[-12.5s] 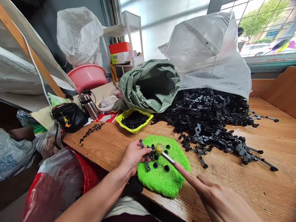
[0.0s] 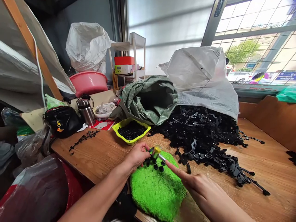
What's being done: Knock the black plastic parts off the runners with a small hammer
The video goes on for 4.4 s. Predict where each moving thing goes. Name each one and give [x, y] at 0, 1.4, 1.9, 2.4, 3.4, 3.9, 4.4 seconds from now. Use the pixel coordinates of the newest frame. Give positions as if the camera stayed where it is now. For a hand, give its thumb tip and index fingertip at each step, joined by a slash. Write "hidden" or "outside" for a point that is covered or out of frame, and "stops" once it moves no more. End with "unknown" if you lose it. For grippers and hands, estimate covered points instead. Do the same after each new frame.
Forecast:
small hammer with yellow tip: [164, 160] hidden hidden [169, 165] [181, 167] [186, 167] [190, 168]
black plastic runner with round parts: [149, 157] [147, 158] [149, 159] [148, 159] [150, 160] [153, 176] [154, 175]
left hand: [152, 157]/[150, 153] [154, 157]/[150, 152] [156, 158]/[150, 152] [157, 159]/[148, 152] [155, 158]/[148, 153] [157, 169]/[159, 165] [157, 169]/[160, 166]

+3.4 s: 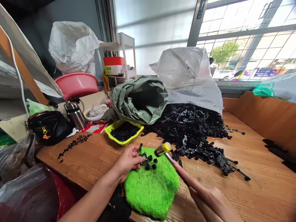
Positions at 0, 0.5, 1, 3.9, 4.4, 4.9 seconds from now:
small hammer with yellow tip: [172, 162] [176, 161] [181, 161] hidden hidden [180, 155]
black plastic runner with round parts: [143, 157] [147, 173] [148, 172] [150, 149] stops
left hand: [148, 155]/[142, 151] [150, 166]/[152, 162] [150, 165]/[153, 163] [152, 148]/[147, 146] stops

